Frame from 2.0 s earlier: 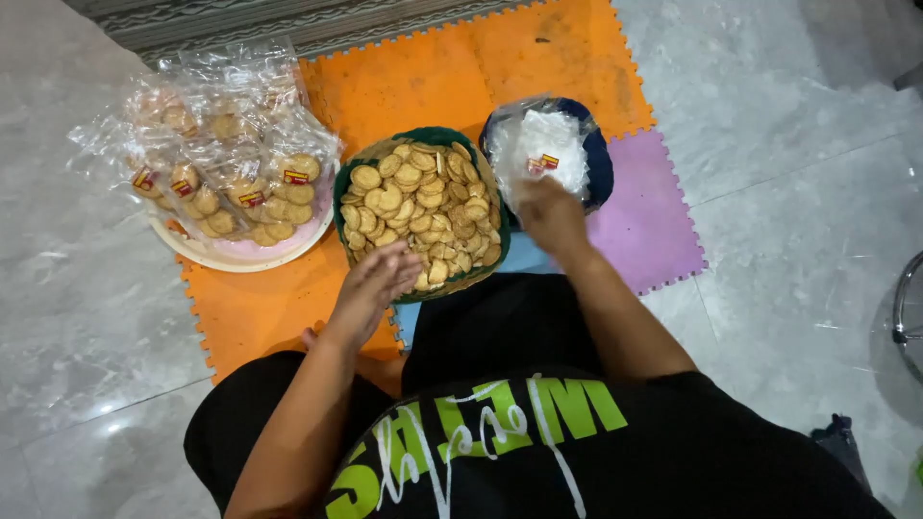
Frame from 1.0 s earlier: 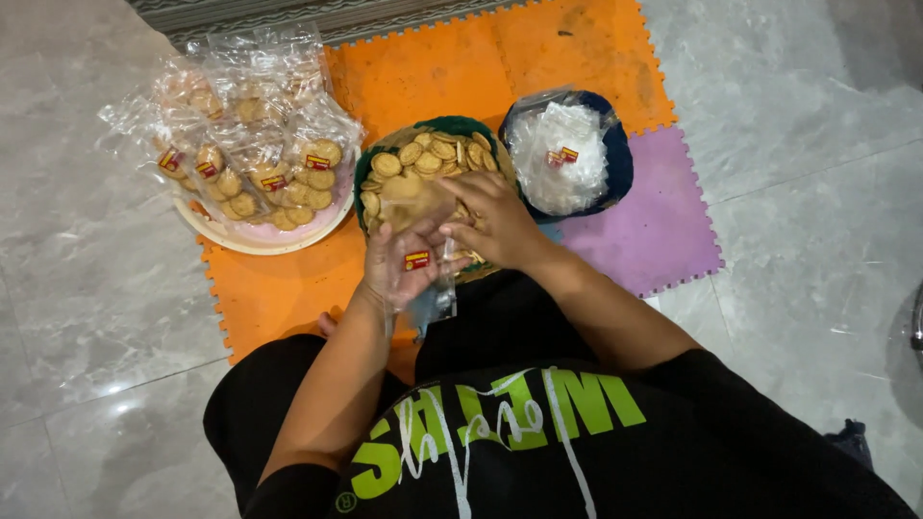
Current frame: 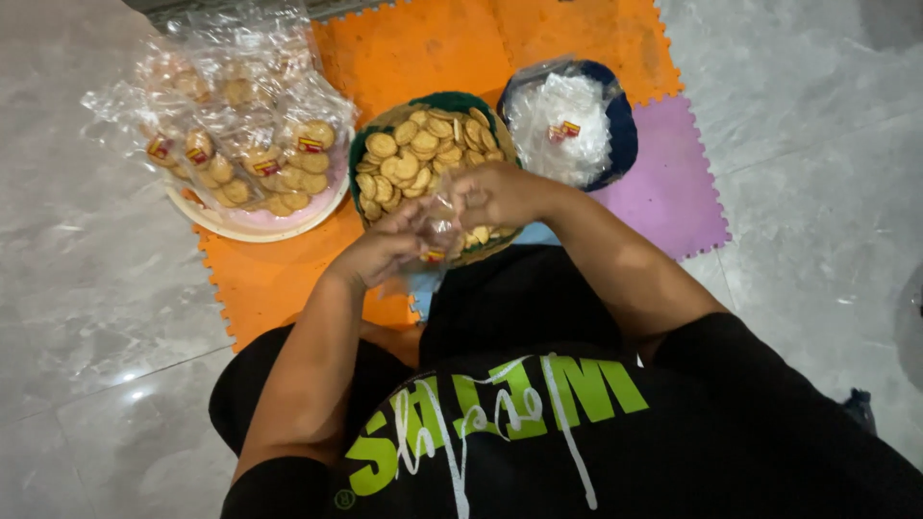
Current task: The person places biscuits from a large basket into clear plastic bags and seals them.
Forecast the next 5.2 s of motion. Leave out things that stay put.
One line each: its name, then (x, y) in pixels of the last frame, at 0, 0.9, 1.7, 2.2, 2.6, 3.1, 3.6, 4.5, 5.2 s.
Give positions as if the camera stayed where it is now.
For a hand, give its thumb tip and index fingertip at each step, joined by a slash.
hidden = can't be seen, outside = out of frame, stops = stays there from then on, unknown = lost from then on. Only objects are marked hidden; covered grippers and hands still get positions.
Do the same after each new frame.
clear plastic bag with red label: (440, 234) (387, 223) (388, 226) (394, 227) (404, 233) (411, 238) (418, 242) (409, 204) (413, 210)
round golden biscuit: hidden hidden hidden (461, 181) (465, 149) (435, 177) (429, 230) (427, 202) (404, 211)
left hand: (422, 251)/(442, 198) (345, 209)/(396, 204) (345, 210)/(400, 207) (349, 209)/(404, 207) (361, 211)/(414, 215) (368, 213)/(418, 219) (384, 214)/(424, 223) (398, 243)/(386, 215) (407, 240)/(398, 228)
right hand: (463, 229)/(462, 222) (468, 194)/(472, 190) (471, 201)/(478, 197) (466, 192)/(469, 180) (477, 158)/(473, 140) (445, 179)/(444, 154) (439, 232)/(434, 212) (448, 206)/(448, 174) (462, 230)/(437, 213)

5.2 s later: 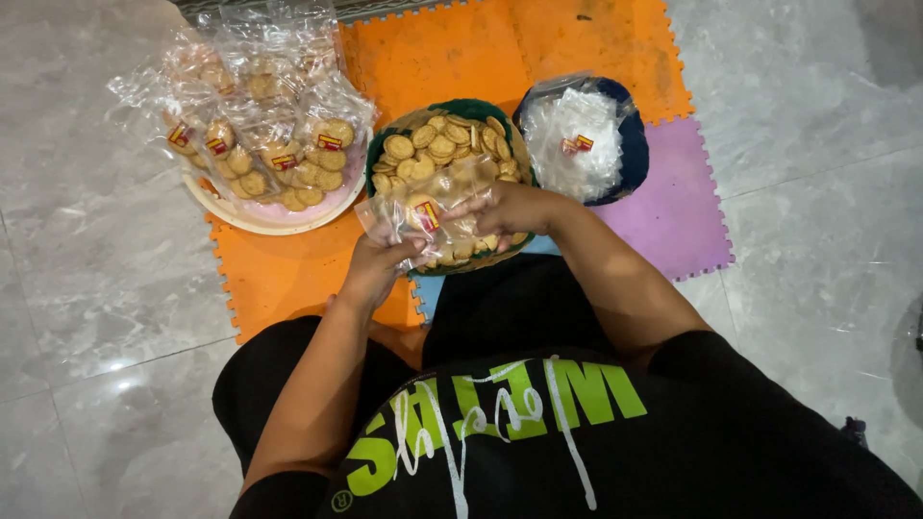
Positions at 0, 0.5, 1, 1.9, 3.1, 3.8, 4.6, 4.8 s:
clear plastic bag with red label: (431, 213) (410, 198) (404, 204) (405, 201) (409, 198) stops
round golden biscuit: (423, 213) (385, 201) (377, 206) stops
left hand: (422, 242)/(414, 230) (387, 217)/(382, 223) (379, 226)/(376, 230) (378, 222)/(375, 223) (382, 221)/(371, 213) stops
right hand: (479, 236)/(455, 218) (486, 134)/(478, 130) (475, 200)/(480, 190) (481, 200)/(485, 183) (473, 162)/(491, 142) (480, 155)/(498, 139) (483, 160)/(489, 148) (479, 163)/(485, 154)

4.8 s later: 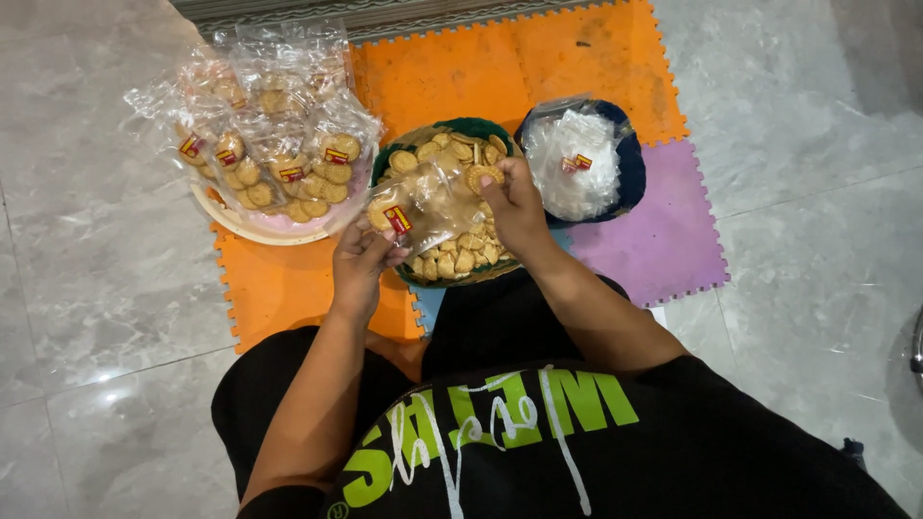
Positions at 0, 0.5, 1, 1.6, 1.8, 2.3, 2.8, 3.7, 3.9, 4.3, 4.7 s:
right hand: (484, 179)/(490, 171) (474, 184)/(480, 176) (476, 182)/(480, 172) (476, 184)/(481, 165) (486, 178)/(493, 161) (488, 229)/(494, 225) (514, 213)/(510, 205) (478, 194)/(476, 169) (475, 201)/(480, 184) (482, 190)/(486, 182) (485, 198)/(476, 172)

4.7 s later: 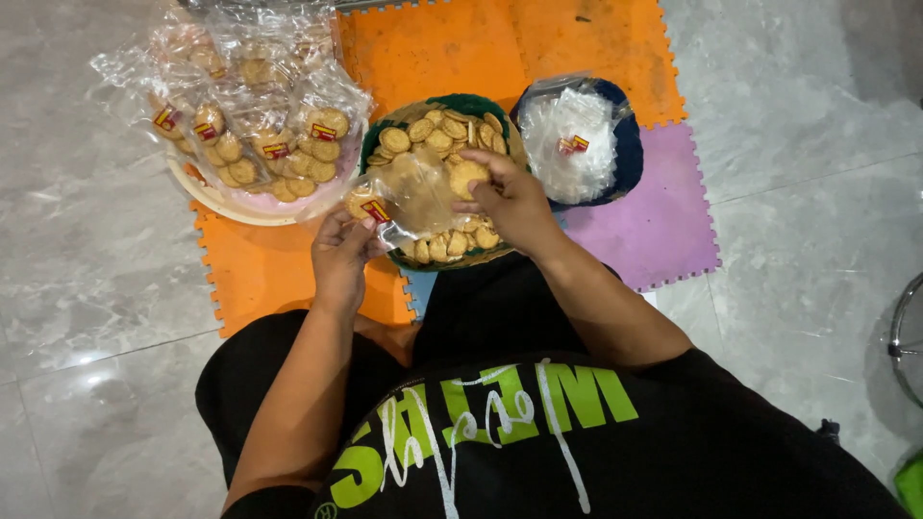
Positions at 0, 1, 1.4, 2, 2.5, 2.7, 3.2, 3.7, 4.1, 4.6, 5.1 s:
clear plastic bag with red label: (401, 200) (409, 213) (408, 211) (422, 214) (426, 211) (441, 217) (444, 220) (451, 227) (450, 223) (453, 217) (460, 204)
round golden biscuit: (363, 203) (377, 208) (392, 205) (403, 210) (407, 204) (414, 222) (415, 247) (425, 255) (423, 251) (422, 259) (414, 244)
round golden biscuit: (469, 179) (442, 217) (431, 207) (437, 220) (430, 225) (443, 236) (447, 248) (455, 258) (451, 256) (451, 262) (437, 248)
left hand: (366, 221)/(357, 216) (380, 223)/(373, 217) (391, 227)/(387, 233) (402, 229)/(397, 231) (404, 223)/(399, 230) (349, 202)/(409, 203) (450, 235)/(447, 226) (445, 251)/(446, 240) (446, 225)/(443, 220) (436, 253)/(430, 243) (424, 240)/(432, 223)
right hand: (480, 184)/(471, 156) (448, 219)/(439, 190) (452, 220)/(455, 190) (462, 224)/(450, 199) (472, 225)/(458, 213) (486, 223)/(464, 217) (454, 218)/(457, 215) (458, 196)/(466, 192) (461, 197)/(467, 189) (465, 186)/(470, 177) (479, 176)/(497, 183)

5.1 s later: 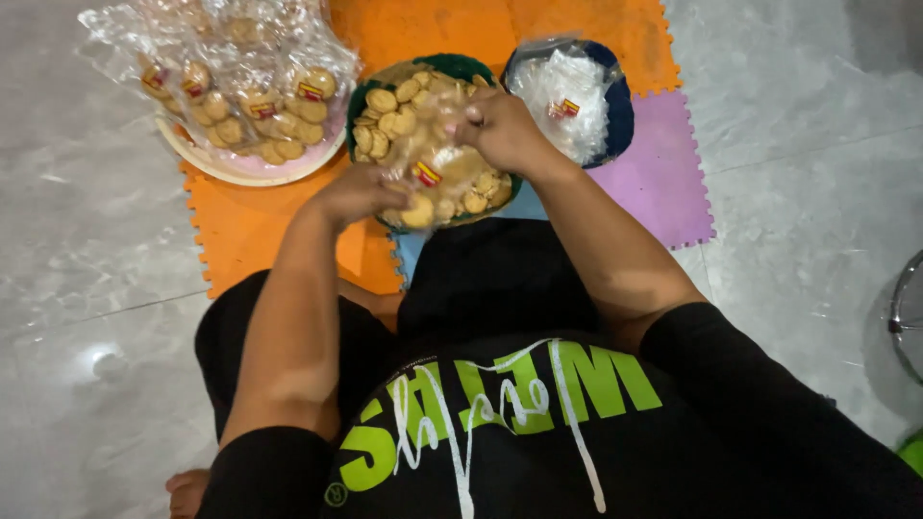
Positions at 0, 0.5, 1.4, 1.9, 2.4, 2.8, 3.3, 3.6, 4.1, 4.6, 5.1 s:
clear plastic bag with red label: (437, 164) (412, 140) (388, 129) (404, 132) (398, 131) (413, 144) (417, 153) (415, 152) (414, 155) (411, 161) (415, 170)
round golden biscuit: (392, 208) (353, 152) (322, 166) (330, 168) (325, 166) (340, 167) (349, 168) (346, 169) (346, 170) (352, 170) (359, 175)
round golden biscuit: (417, 211) (377, 182) (353, 184) (363, 186) (356, 185) (365, 190) (372, 194) (369, 193) (367, 195) (373, 197) (377, 202)
round golden biscuit: hidden hidden hidden hidden (509, 167) (512, 116) (496, 122) (498, 119) (474, 147) (456, 154) (453, 163)
left hand: (402, 204)/(411, 188) (377, 162)/(363, 137) (336, 163)/(330, 157) (349, 167)/(339, 147) (353, 162)/(339, 146) (361, 172)/(353, 147) (368, 176)/(362, 154) (366, 177)/(360, 154) (373, 170)/(354, 164) (378, 175)/(360, 167) (384, 180)/(366, 171)
right hand: (454, 133)/(472, 140) (456, 108)/(453, 123) (501, 205)/(506, 204) (510, 203)/(513, 208) (514, 168)/(519, 151) (524, 123)/(537, 99) (509, 122)/(513, 98) (510, 121)/(514, 104) (485, 142)/(489, 129) (476, 153)/(474, 142) (473, 164)/(470, 149)

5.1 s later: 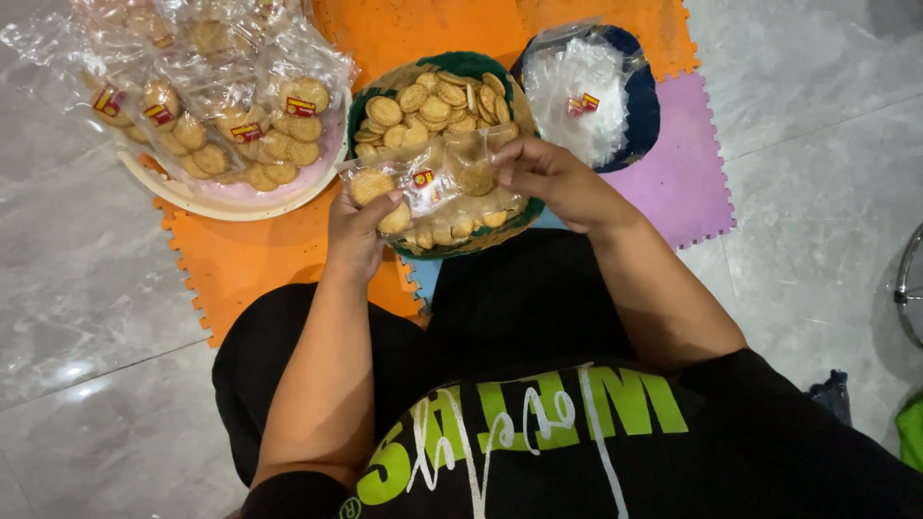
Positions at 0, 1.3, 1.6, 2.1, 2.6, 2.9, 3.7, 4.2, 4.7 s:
clear plastic bag with red label: (433, 183) (438, 188) (438, 189) (438, 192) (440, 195) (440, 193) (406, 144) (392, 138) (394, 141)
round golden biscuit: (372, 189) (385, 192) (386, 194) (386, 195) (388, 199) (385, 196) (341, 181) (330, 185) (334, 188)
round golden biscuit: (392, 216) (408, 220) (408, 222) (407, 224) (409, 227) (408, 227) (370, 205) (360, 203) (367, 206)
round golden biscuit: (475, 176) (443, 183) (428, 186) (422, 185) (424, 187) (419, 185) (367, 160) (352, 158) (358, 160)
left hand: (400, 194)/(380, 183) (420, 196)/(407, 180) (416, 200)/(403, 185) (420, 207)/(402, 190) (424, 212)/(406, 194) (420, 204)/(406, 190) (366, 181)/(359, 167) (353, 178)/(340, 171) (364, 178)/(346, 172)
right hand: (496, 176)/(491, 160) (467, 194)/(464, 170) (481, 198)/(458, 168) (489, 208)/(456, 156) (500, 215)/(460, 161) (494, 220)/(455, 158) (507, 128)/(488, 98) (460, 221)/(454, 207) (395, 241)/(391, 220)

